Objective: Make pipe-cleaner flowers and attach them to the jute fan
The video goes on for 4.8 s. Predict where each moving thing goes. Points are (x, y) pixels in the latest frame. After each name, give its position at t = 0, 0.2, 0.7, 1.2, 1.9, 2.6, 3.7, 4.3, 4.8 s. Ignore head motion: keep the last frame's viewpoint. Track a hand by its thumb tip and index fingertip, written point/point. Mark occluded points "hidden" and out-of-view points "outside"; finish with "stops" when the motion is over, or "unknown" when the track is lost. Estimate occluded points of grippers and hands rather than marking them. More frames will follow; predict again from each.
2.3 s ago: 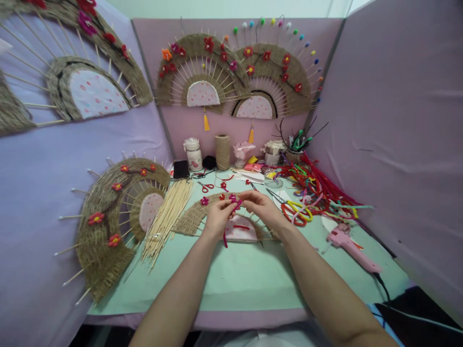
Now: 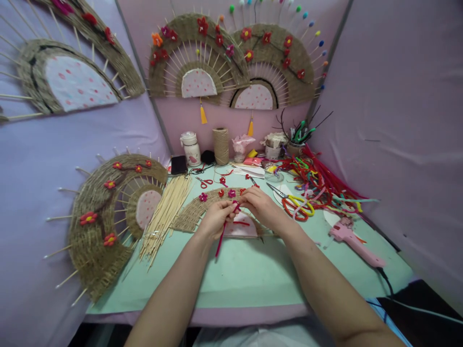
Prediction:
magenta pipe cleaner: (226, 222) (236, 204) (231, 220) (239, 219) (234, 214) (239, 209) (236, 205) (244, 214) (240, 211)
left hand: (241, 204)/(238, 210) (238, 203)/(239, 207) (239, 203)/(238, 203) (241, 203)/(238, 202) (230, 197)/(233, 196) (232, 198)/(229, 193) (237, 201)/(236, 200) stops
right hand: (241, 204)/(239, 206) (241, 203)/(242, 207) (239, 201)/(242, 207) (241, 200)/(241, 204) (241, 193)/(238, 197) (233, 203)/(236, 210) (240, 201)/(240, 206) (238, 204)/(241, 206) (240, 196)/(243, 199)

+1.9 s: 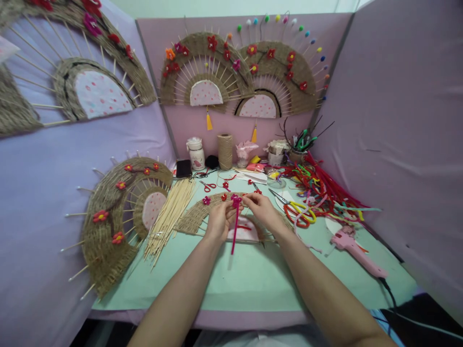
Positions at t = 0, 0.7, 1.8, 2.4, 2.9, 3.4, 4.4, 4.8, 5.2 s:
magenta pipe cleaner: (237, 218) (241, 213) (239, 209) (246, 218) (243, 215) (243, 214) (238, 198) stops
left hand: (233, 201)/(236, 200) (235, 202)/(232, 197) (240, 205)/(239, 204) (237, 204)/(239, 201) (241, 204)/(241, 202) (242, 206)/(242, 206) (242, 198)/(241, 196) stops
right hand: (244, 197)/(241, 201) (236, 206)/(238, 214) (243, 205)/(242, 210) (240, 208)/(244, 210) (243, 200)/(246, 204) (242, 201)/(244, 204) (244, 197)/(242, 199) stops

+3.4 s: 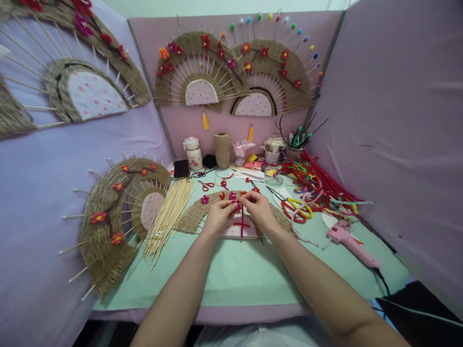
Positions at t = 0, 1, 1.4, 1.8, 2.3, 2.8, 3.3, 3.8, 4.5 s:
magenta pipe cleaner: (241, 211) (236, 195) (235, 197) (235, 198) (235, 202) (232, 199) (234, 197) stops
left hand: (240, 203)/(240, 203) (239, 195)/(238, 194) (239, 199)/(238, 197) (239, 199)/(238, 198) (241, 202)/(240, 204) (240, 202)/(239, 201) (241, 203)/(243, 197) (240, 199)/(239, 197) (241, 201)/(242, 199)

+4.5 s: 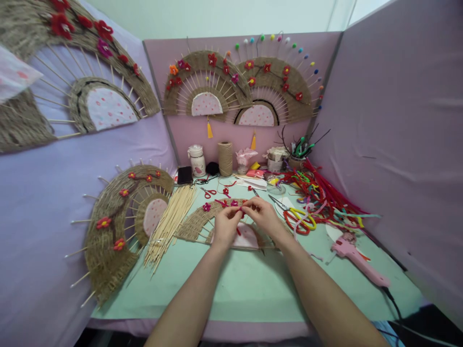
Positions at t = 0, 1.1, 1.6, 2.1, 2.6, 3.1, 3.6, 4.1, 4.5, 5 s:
left hand: (243, 210)/(243, 208) (240, 208)/(239, 207) (240, 210)/(239, 208) (241, 214)/(239, 209) (240, 211)/(239, 208) (231, 205)/(227, 205) (231, 201)/(228, 202) (235, 203)/(232, 203) (233, 206)/(235, 204) (238, 211)/(241, 207)

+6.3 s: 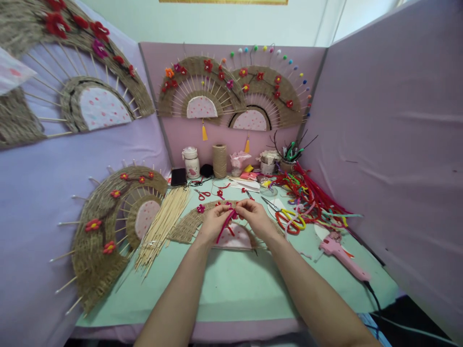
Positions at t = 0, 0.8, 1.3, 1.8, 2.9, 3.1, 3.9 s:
magenta pipe cleaner: (229, 219) (229, 204) (234, 211) (233, 210) (228, 202) (228, 201) (229, 213)

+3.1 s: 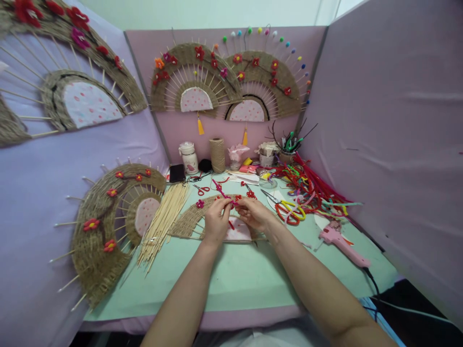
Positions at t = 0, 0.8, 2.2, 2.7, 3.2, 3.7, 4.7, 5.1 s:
magenta pipe cleaner: (226, 196) (227, 207) (227, 203) (227, 199) (229, 203) (234, 203) (230, 206) (232, 208)
left hand: (231, 204)/(234, 202) (230, 203)/(230, 203) (229, 203)/(228, 203) (233, 204)/(229, 201) (235, 206)/(231, 203) (239, 209)/(235, 206) (236, 214)/(235, 210) (236, 213)/(234, 209)
right hand: (235, 203)/(239, 205) (233, 207)/(229, 209) (233, 205)/(233, 209) (235, 204)/(234, 207) (244, 192)/(241, 200) (239, 199)/(240, 202) (237, 212)/(239, 215) (235, 211)/(241, 214)

